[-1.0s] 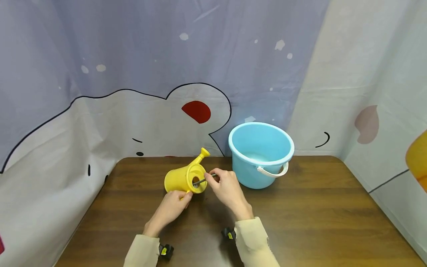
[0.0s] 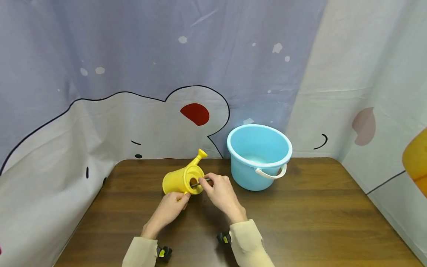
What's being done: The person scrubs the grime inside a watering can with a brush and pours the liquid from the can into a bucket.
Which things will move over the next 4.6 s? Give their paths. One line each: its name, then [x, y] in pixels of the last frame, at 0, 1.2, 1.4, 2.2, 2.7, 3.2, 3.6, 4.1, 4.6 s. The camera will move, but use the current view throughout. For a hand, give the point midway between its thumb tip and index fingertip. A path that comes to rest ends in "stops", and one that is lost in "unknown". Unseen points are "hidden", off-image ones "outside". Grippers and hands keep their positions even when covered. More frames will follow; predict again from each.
right hand: [201, 179] [197, 183] [199, 185] [201, 185] [199, 186] [206, 183] [203, 184] [199, 187] [204, 183]

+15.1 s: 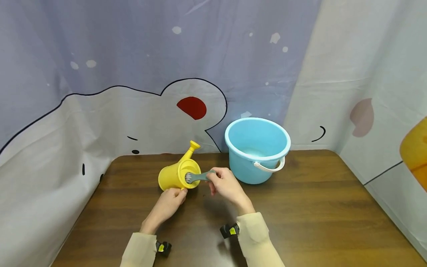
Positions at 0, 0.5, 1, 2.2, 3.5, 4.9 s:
yellow watering can: [179, 175] [177, 174] [178, 174] [172, 172] [171, 171] [169, 169]
gray-green scrub brush: [199, 177] [199, 175] [201, 175] [213, 168] [203, 187] [203, 186]
left hand: [183, 196] [183, 194] [183, 195] [178, 191] [176, 187] [178, 178]
right hand: [208, 178] [208, 175] [212, 175] [226, 170] [219, 195] [278, 181]

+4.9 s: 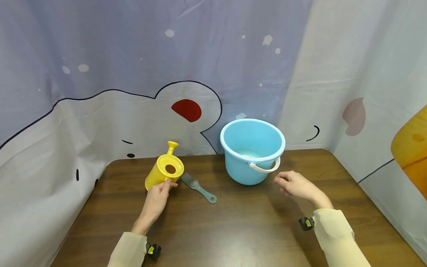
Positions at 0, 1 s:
yellow watering can: [165, 172] [169, 165]
right hand: [274, 181] [276, 132]

